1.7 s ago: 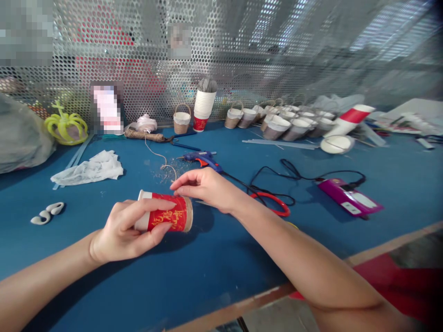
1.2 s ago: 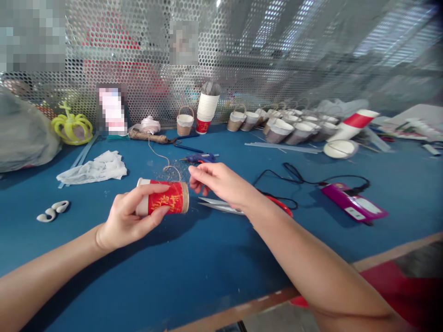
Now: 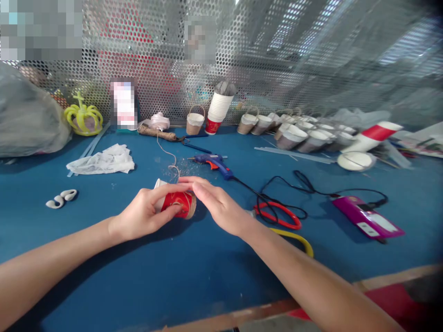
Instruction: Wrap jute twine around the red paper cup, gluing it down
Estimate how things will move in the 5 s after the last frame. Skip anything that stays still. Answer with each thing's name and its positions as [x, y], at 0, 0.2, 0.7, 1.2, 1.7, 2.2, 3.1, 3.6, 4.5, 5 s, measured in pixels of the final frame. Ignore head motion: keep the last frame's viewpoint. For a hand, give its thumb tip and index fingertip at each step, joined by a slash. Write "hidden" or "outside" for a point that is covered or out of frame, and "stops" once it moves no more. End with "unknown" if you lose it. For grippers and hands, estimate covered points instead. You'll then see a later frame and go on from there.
blue hot glue gun: [215, 163] [215, 163] [214, 161] [226, 154] [229, 188] [230, 198] [231, 202] [232, 208] [230, 197] [234, 200]
left hand: [177, 206]/[186, 188] [177, 205]/[185, 194] [178, 205]/[184, 198] [177, 205]/[183, 199] [176, 199]/[175, 195] [176, 199]/[175, 195] [175, 202]/[176, 196] [175, 205]/[179, 198] [174, 209]/[180, 205] [174, 211]/[181, 208]
right hand: [192, 181]/[178, 183] [193, 180]/[175, 190] [215, 166]/[217, 165] [223, 172]/[225, 171] [221, 204]/[227, 208] [227, 213]/[252, 233] [230, 215]/[252, 229] [231, 217]/[243, 227] [227, 210]/[247, 225] [230, 212]/[252, 228]

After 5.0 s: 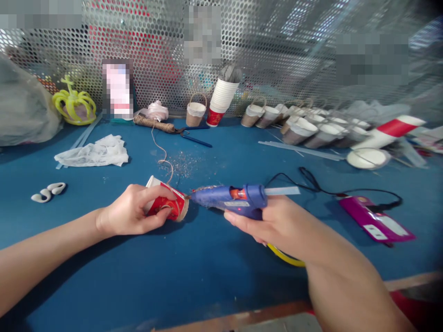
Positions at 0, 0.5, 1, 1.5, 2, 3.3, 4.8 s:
right hand: [227, 212]/[251, 231] [227, 215]/[250, 233] [227, 210]/[245, 224] [226, 212]/[241, 224] [232, 216]/[237, 223] [231, 217]/[236, 224] [230, 216]/[248, 228]

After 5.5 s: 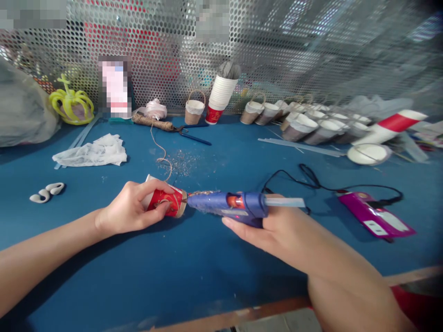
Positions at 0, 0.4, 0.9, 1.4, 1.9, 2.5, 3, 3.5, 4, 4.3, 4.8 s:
red paper cup: [166, 199] [166, 201] [166, 201] [163, 201] [164, 202] [165, 201] [165, 203] [165, 205] [166, 208] stops
blue hot glue gun: [231, 206] [227, 196] [220, 180] [212, 154] stops
jute twine strand: [165, 160] [164, 161] [164, 161] [161, 159] [156, 158] [165, 163] [180, 153] [182, 153] [182, 155] stops
left hand: [166, 204]/[174, 196] [166, 208]/[173, 203] [167, 210]/[173, 204] [166, 217]/[173, 212] [165, 218]/[173, 214] [165, 215]/[173, 205] [167, 205]/[167, 193] [168, 205]/[167, 195] [167, 212]/[170, 204] [167, 216]/[170, 209] [168, 219]/[169, 216]
right hand: [228, 218]/[242, 227] [225, 209]/[238, 218] [214, 197]/[223, 202] [207, 152]/[214, 164] [158, 188]/[159, 190] [170, 183]/[176, 183] [185, 174]/[183, 169] [188, 176]/[186, 170] [186, 180]/[183, 174] [186, 182]/[182, 176] [184, 186]/[180, 181]

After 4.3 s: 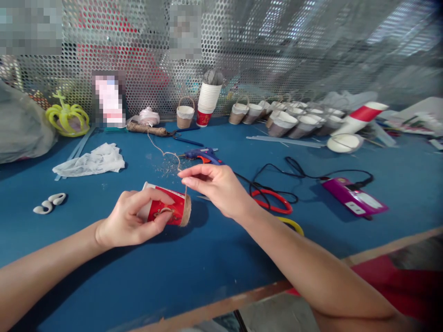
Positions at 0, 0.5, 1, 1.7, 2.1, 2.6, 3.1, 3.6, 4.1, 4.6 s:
red paper cup: [167, 206] [167, 206] [167, 207] [166, 206] [166, 207] [160, 195] [160, 182] [161, 188] [164, 196] [165, 196]
jute twine strand: [177, 158] [175, 159] [173, 161] [174, 159] [173, 161] [169, 161] [167, 154] [160, 157] [157, 163] [159, 162]
left hand: [168, 212]/[170, 206] [169, 215]/[170, 211] [170, 218]/[174, 218] [170, 221]/[173, 218] [171, 221]/[175, 221] [165, 208]/[166, 204] [157, 183]/[155, 163] [165, 189]/[168, 175] [165, 199]/[173, 183] [165, 198]/[169, 189]
right hand: [182, 181]/[178, 176] [181, 184]/[177, 180] [178, 188]/[174, 184] [185, 182]/[178, 181] [181, 186]/[176, 185] [184, 168]/[179, 179] [178, 188]/[186, 191] [179, 178]/[181, 177] [180, 170]/[164, 181] [197, 150]/[185, 161]

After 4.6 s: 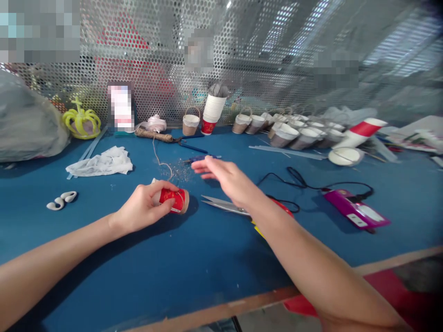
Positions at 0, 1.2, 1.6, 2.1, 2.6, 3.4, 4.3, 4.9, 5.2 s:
blue hot glue gun: [206, 159] [223, 171] [222, 185] [223, 190] [223, 197] [223, 198] [220, 189] [224, 193] [224, 198]
right hand: [204, 156]/[191, 166] [219, 188]/[219, 192] [216, 199]/[225, 206] [218, 204]/[235, 213] [223, 206]/[233, 215] [224, 208]/[230, 216] [218, 199]/[231, 208] [225, 203]/[239, 216] [224, 208]/[232, 215]

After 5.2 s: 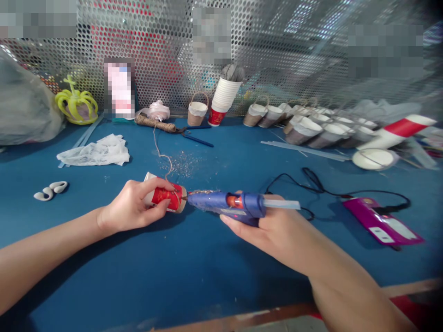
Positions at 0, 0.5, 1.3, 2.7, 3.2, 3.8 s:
blue hot glue gun: [229, 204] [229, 204] [221, 188] [230, 203] [228, 210] [230, 196]
right hand: [228, 214]/[237, 224] [228, 213]/[238, 225] [217, 201]/[228, 207] [229, 213]/[235, 225] [225, 220]/[233, 227] [224, 208]/[236, 217]

